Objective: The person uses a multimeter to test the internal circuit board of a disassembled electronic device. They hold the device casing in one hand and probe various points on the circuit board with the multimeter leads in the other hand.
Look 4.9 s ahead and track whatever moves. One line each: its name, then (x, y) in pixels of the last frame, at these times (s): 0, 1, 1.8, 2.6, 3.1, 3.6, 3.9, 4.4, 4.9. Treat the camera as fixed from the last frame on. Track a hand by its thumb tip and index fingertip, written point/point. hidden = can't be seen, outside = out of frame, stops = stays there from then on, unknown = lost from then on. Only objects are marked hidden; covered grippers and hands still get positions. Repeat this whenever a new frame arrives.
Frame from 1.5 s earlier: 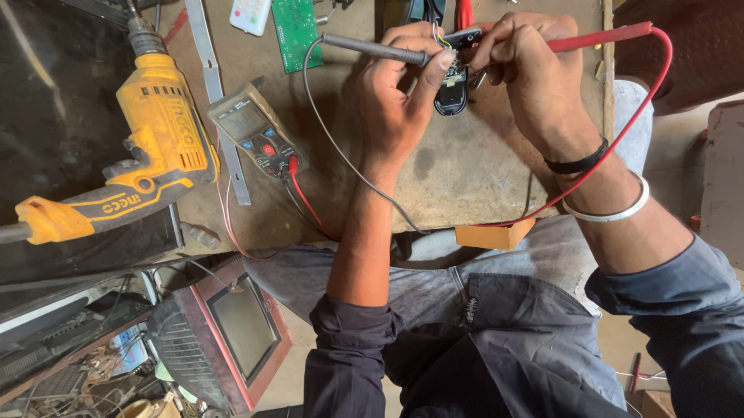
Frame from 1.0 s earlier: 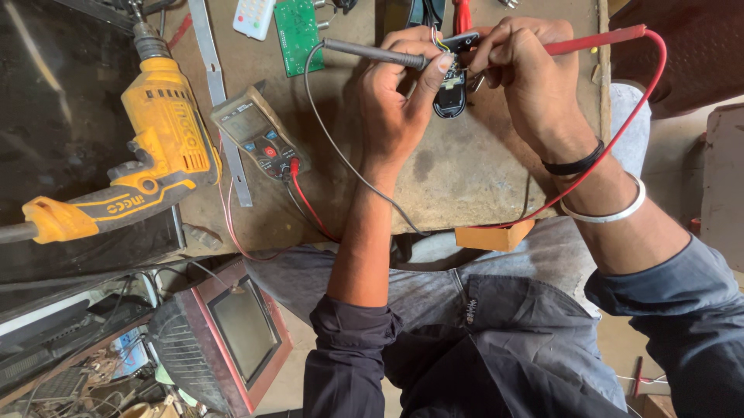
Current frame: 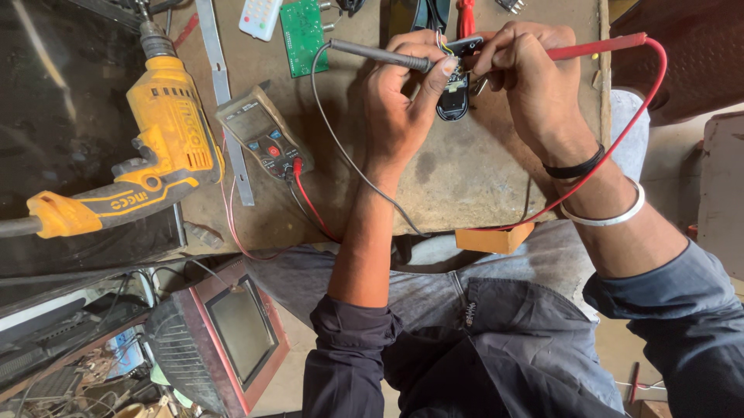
gray multimeter probe: (381, 53) (375, 47) (372, 42) (381, 63) (382, 61) (381, 62) (375, 57) stops
left hand: (451, 61)/(443, 58) (441, 57)/(440, 56) (436, 56)/(433, 54) (446, 56)/(440, 48) (448, 57)/(439, 54) (447, 60)/(438, 57) (439, 56)/(435, 57) stops

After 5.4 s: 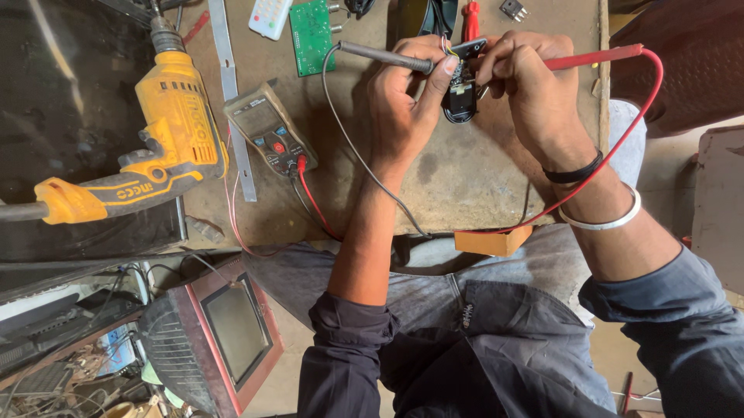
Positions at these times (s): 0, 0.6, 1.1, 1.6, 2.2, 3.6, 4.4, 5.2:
gray multimeter probe: (387, 56) (387, 56) (388, 57) (384, 42) (384, 41) (386, 45) (392, 48) (394, 55)

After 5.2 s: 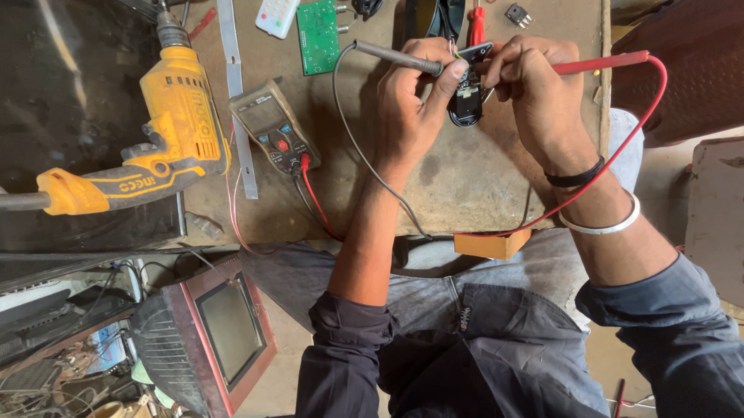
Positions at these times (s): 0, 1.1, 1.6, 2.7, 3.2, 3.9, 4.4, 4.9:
gray multimeter probe: (400, 57) (394, 47) stops

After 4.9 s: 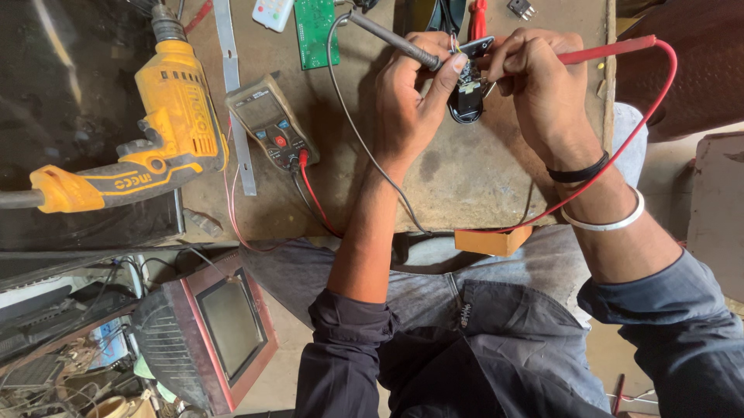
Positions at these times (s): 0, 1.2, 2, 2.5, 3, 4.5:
right hand: (524, 53)/(498, 71) (524, 51)/(501, 70) (528, 54)/(506, 66) (527, 55)/(509, 69) (528, 53)/(508, 68) (530, 52)/(510, 63)

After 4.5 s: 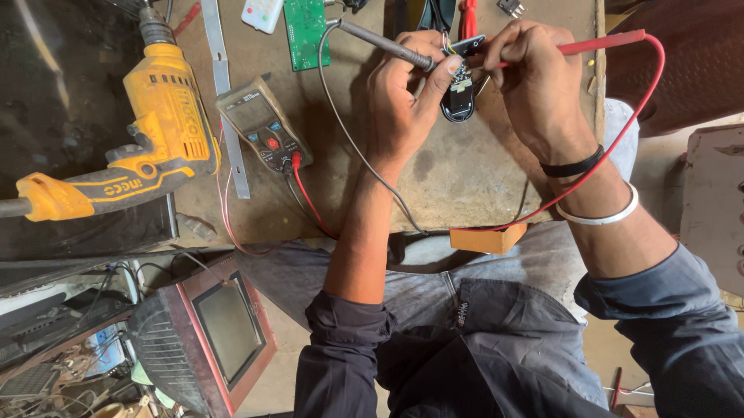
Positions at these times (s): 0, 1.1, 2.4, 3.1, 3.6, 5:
gray multimeter probe: (387, 44) (385, 51) (385, 67) (385, 66) (381, 68) (375, 68)
red multimeter probe: (575, 46) (574, 46) (568, 49) (561, 61) (567, 72) (554, 75)
black device casing with circuit board: (460, 85) (458, 83) (459, 79) (457, 83) (467, 56) (456, 52)
right hand: (518, 48)/(498, 59) (511, 43)/(516, 47) (508, 40)/(507, 45) (499, 50)/(499, 56) (502, 59)/(503, 57) (492, 61)/(488, 67)

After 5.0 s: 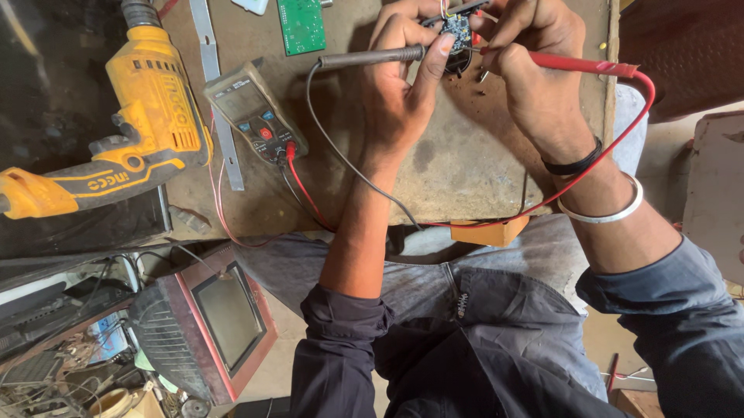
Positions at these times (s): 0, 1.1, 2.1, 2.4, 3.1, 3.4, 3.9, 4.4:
red multimeter probe: (561, 63) (566, 62) (578, 52) (575, 51) (577, 51) (580, 49) (578, 49) (569, 54)
right hand: (496, 48)/(492, 55) (503, 52)/(500, 50) (512, 40)/(504, 40) (516, 33)/(506, 39) (514, 30)/(504, 38) (514, 21)/(503, 33) (514, 30)/(505, 37) (509, 31)/(500, 39)

